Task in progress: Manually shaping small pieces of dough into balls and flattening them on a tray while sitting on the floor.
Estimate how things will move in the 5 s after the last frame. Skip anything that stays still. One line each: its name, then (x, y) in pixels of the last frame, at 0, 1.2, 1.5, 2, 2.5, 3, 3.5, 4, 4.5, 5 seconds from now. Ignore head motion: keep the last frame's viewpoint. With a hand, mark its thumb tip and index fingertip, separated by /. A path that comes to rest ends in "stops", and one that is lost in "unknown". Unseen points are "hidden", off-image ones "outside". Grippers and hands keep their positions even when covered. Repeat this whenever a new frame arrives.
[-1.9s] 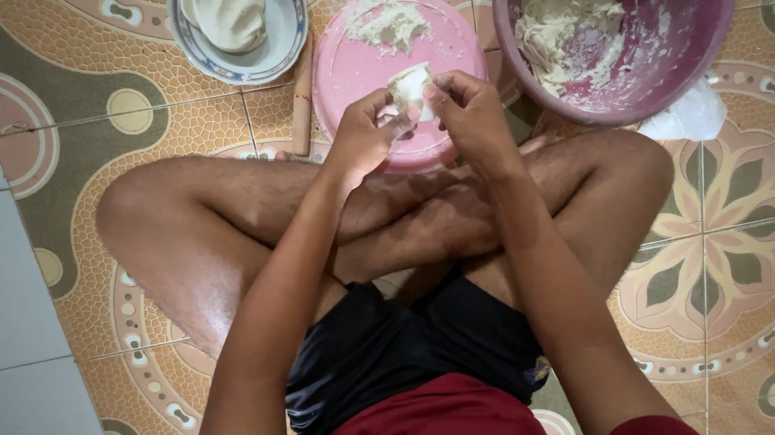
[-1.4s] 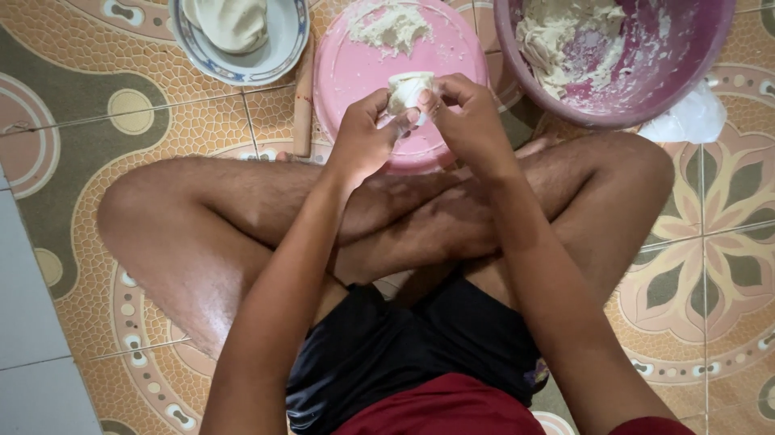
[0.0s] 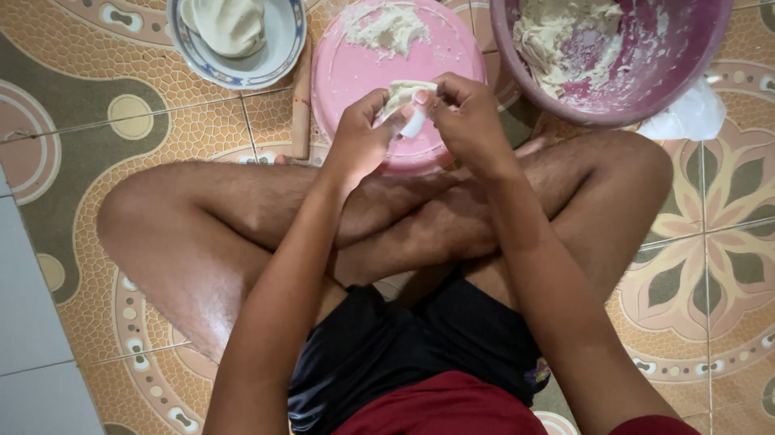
small piece of white dough: (408, 104) (407, 100) (403, 108) (394, 115) (404, 107) (404, 108) (400, 104) (399, 99) (408, 108) (423, 97)
left hand: (404, 119)/(410, 102) (402, 121)/(403, 107) (399, 118)/(399, 109) (388, 98)/(391, 111) (400, 115)/(399, 95) (399, 106)/(402, 94) (401, 101)/(397, 92) (400, 106)/(400, 105) (414, 114)/(410, 115) (420, 115)/(424, 124)
right hand: (421, 99)/(422, 107) (443, 80)/(416, 81) (425, 98)/(415, 87) (420, 116)/(404, 104) (421, 122)/(413, 103) (416, 121)/(413, 104) (420, 98)/(408, 101) (419, 99)/(418, 112) (430, 104)/(423, 110) (437, 98)/(433, 109)

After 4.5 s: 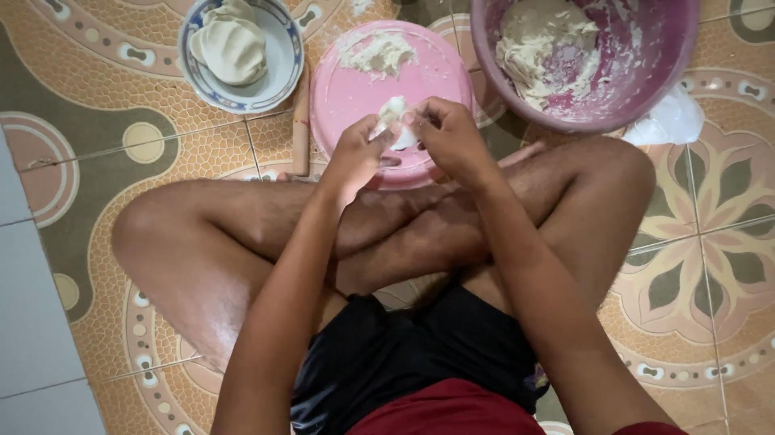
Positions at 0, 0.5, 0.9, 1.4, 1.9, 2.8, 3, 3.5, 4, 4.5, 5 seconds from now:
small piece of white dough: (395, 122) (407, 112) (407, 120) (409, 125) (410, 124) (403, 126) (403, 127) (402, 120) (391, 130) (396, 120) (395, 116)
left hand: (400, 127)/(397, 129) (404, 128)/(409, 137) (406, 132)/(408, 139) (411, 137)/(410, 140) (409, 133)/(411, 133) (405, 135)/(408, 123) (400, 137)/(403, 129) (402, 133)/(404, 123) (377, 115)/(393, 118) (390, 125)/(398, 115) (391, 124)/(394, 118)
right hand: (416, 118)/(409, 124) (421, 112)/(418, 123) (416, 110)/(416, 119) (413, 113)/(413, 121) (410, 116)/(413, 118) (414, 113)/(408, 115) (409, 119)/(408, 117) (416, 116)/(414, 110) (400, 133)/(400, 112) (407, 127)/(407, 120) (413, 124)/(404, 122)

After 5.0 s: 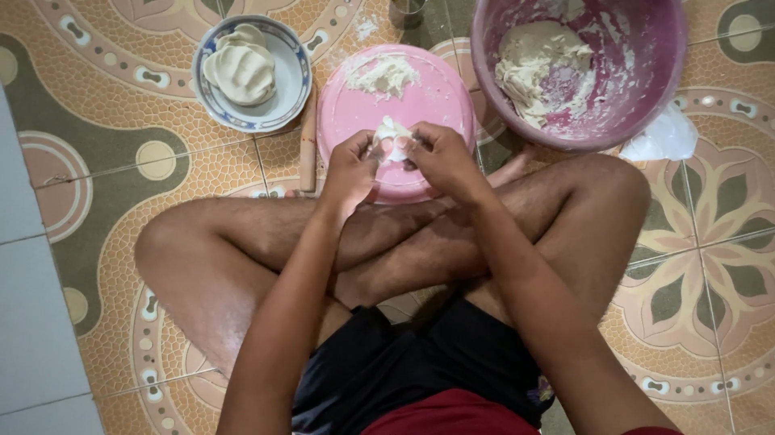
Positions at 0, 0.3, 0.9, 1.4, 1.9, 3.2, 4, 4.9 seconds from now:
left hand: (389, 145)/(392, 139) (389, 145)/(388, 136) (387, 157)/(399, 148) (393, 161)/(398, 151) (400, 154)/(404, 143) (394, 146)/(396, 139) (397, 147)/(399, 140) (391, 144)/(391, 136)
right hand: (410, 145)/(402, 143) (412, 126)/(399, 139) (410, 136)/(413, 136) (401, 141)/(404, 133) (407, 137)/(402, 139) (410, 140)/(407, 141) stops

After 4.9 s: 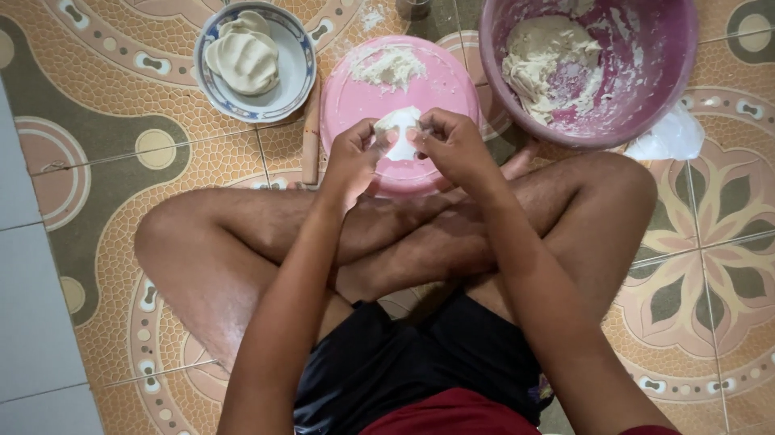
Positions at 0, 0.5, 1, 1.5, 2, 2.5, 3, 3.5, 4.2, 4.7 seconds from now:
small piece of white dough: (400, 132) (397, 136) (395, 146) (398, 132) (391, 130) (399, 129) (403, 130) (404, 137) (393, 138) (393, 148)
left hand: (397, 138)/(398, 130) (392, 145)/(391, 129) (393, 140)/(394, 137) (405, 146)/(404, 137) (397, 143)/(393, 147) (405, 149)/(404, 147) (404, 152)/(405, 143) (411, 162)/(405, 146) (394, 142)/(398, 135) (399, 146)/(402, 141)
right hand: (416, 139)/(416, 138) (425, 115)/(413, 117) (403, 153)/(408, 129) (416, 134)/(412, 133) (414, 127)/(414, 141) (408, 132)/(411, 135) (407, 133)/(415, 140) (407, 132)/(410, 128) (416, 125)/(408, 136) (403, 161)/(404, 137)

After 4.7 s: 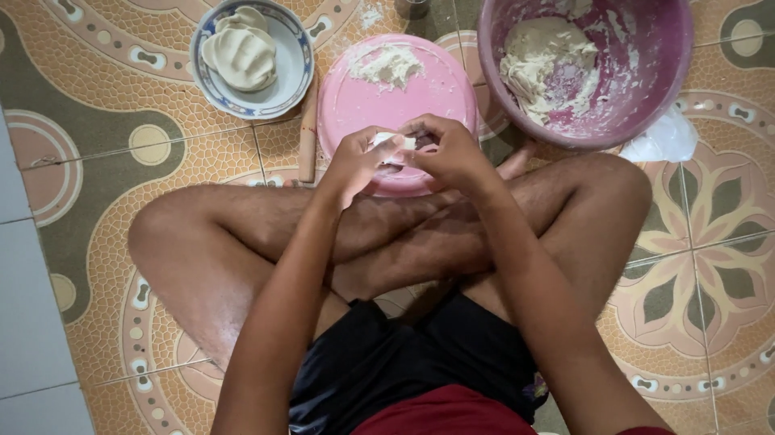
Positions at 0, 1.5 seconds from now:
small piece of white dough: (392, 146) (391, 128)
right hand: (403, 159)/(404, 135) (415, 126)/(404, 136)

